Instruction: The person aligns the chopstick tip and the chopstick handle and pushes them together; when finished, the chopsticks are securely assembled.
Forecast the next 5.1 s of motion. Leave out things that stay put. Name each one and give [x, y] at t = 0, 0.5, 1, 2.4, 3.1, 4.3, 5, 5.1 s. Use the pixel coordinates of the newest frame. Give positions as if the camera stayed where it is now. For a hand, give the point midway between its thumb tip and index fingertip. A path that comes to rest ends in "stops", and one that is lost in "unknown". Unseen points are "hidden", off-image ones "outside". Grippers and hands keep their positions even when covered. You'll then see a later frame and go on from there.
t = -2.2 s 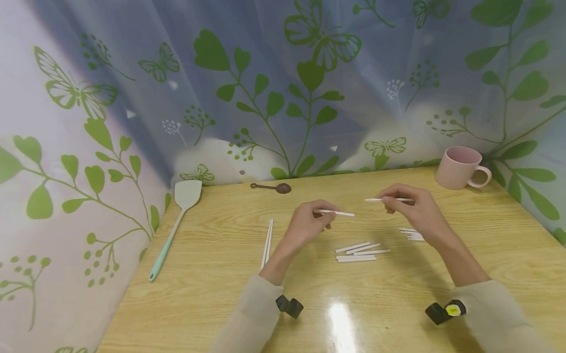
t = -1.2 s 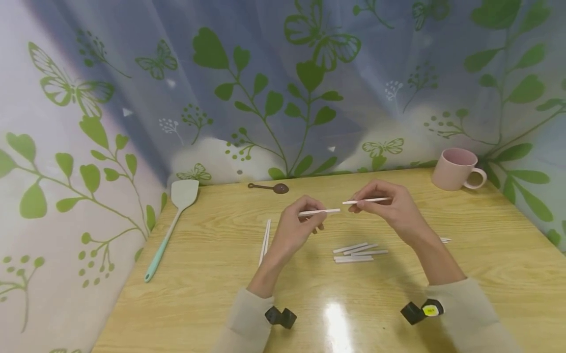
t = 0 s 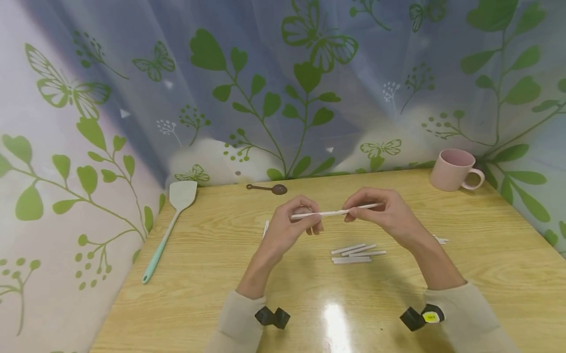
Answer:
white chopstick handle: [314, 215] [316, 217] [315, 216] [315, 221] [317, 215] [286, 252] [274, 264] [274, 264]
white chopstick tip: [360, 208] [359, 209] [356, 210] [357, 208] [347, 195] [299, 214] [285, 224] [284, 226]
left hand: [319, 212] [324, 213] [324, 213] [325, 213] [302, 212] [278, 256] [275, 262] [274, 262]
right hand: [345, 206] [343, 209] [338, 209] [338, 210] [335, 198] [301, 203] [287, 213] [286, 215]

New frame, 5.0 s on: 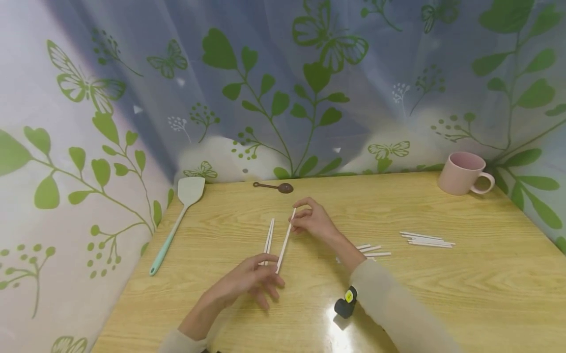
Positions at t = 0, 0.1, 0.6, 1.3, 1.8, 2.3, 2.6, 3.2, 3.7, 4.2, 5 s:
white chopstick tip: [291, 222] [289, 224] [287, 229] [286, 229] [280, 231] stops
left hand: [280, 259] [279, 259] [277, 262] [272, 259] [273, 257] [274, 256] [279, 246] [304, 233] [332, 231] [351, 241] [353, 247]
right hand: [292, 211] [292, 213] [288, 217] [286, 218] [286, 216] [285, 217] [292, 216] [338, 212] [378, 213] [403, 218] [406, 229]

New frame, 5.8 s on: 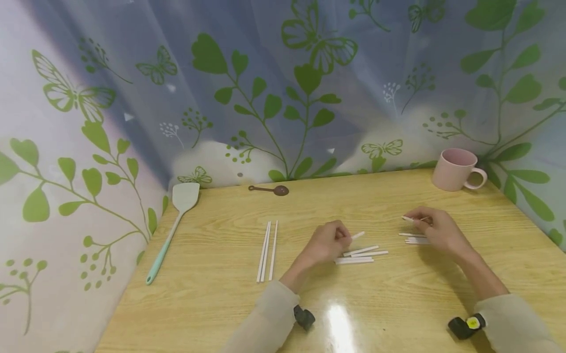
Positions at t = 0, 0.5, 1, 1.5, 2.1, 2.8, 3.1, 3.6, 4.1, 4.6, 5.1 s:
white chopstick handle: [351, 238] [344, 220] [334, 208] [330, 205] [332, 206] stops
white chopstick tip: [417, 222] [382, 214] [375, 199] [375, 197] [379, 201] [379, 207] stops
left hand: [347, 237] [346, 217] [340, 205] [339, 203] [340, 204] [346, 210] [346, 211] [346, 211] [346, 212] [345, 211] [341, 207]
right hand: [403, 217] [373, 209] [365, 197] [363, 197] [364, 201] [361, 207] [360, 208] [358, 209] [358, 209] [356, 209] [361, 206]

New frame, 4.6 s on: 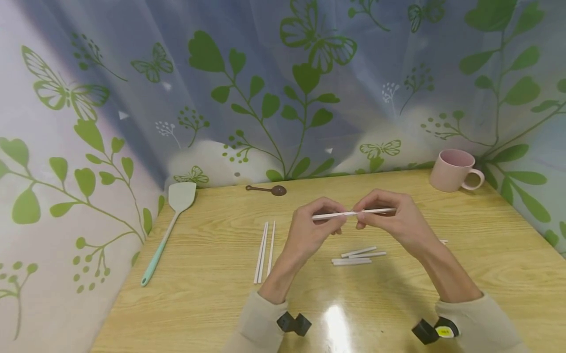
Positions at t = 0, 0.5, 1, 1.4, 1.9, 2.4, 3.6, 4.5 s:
white chopstick handle: [333, 215] [331, 213] [334, 208] [322, 218] [306, 247] [288, 258] [275, 254] [270, 256]
white chopstick tip: [374, 211] [375, 207] [364, 195] [344, 196] [320, 208] [296, 219] [281, 228] [274, 234]
left hand: [344, 213] [340, 208] [323, 208] [312, 221] [304, 247] [288, 260] [275, 261] [275, 262]
right hand: [354, 210] [360, 207] [352, 197] [337, 193] [319, 197] [296, 207] [281, 217] [278, 219]

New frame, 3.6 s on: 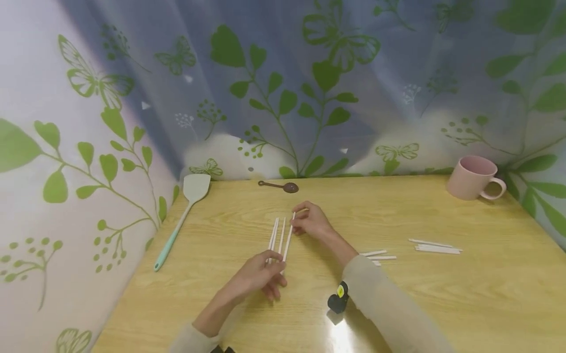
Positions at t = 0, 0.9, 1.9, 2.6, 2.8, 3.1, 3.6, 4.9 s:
white chopstick handle: [286, 250] [281, 252] hidden [278, 259] stops
left hand: [285, 257] [285, 258] [300, 244] [341, 235] [347, 236] [353, 242] [360, 251] [358, 246]
right hand: [292, 215] [289, 216] [314, 216] [391, 217] [409, 221] [420, 228] [424, 237] [427, 231]

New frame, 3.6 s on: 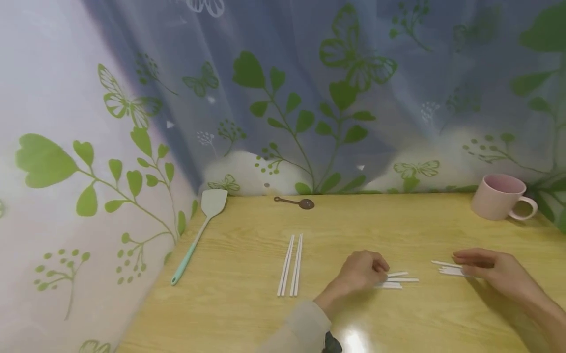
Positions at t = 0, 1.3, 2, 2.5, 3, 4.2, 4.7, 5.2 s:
white chopstick handle: [393, 275] [387, 269] [378, 257] [370, 252] [363, 253] [350, 256] [346, 255] [348, 251]
white chopstick tip: [453, 265] [463, 256] [441, 251] [428, 250] [411, 250] [397, 249] [388, 249] [389, 244]
left hand: [380, 270] [378, 264] [373, 250] [367, 245] [363, 245] [356, 247] [352, 247] [351, 244]
right hand: [448, 256] [451, 251] [430, 241] [408, 242] [391, 242] [373, 243] [365, 243] [365, 239]

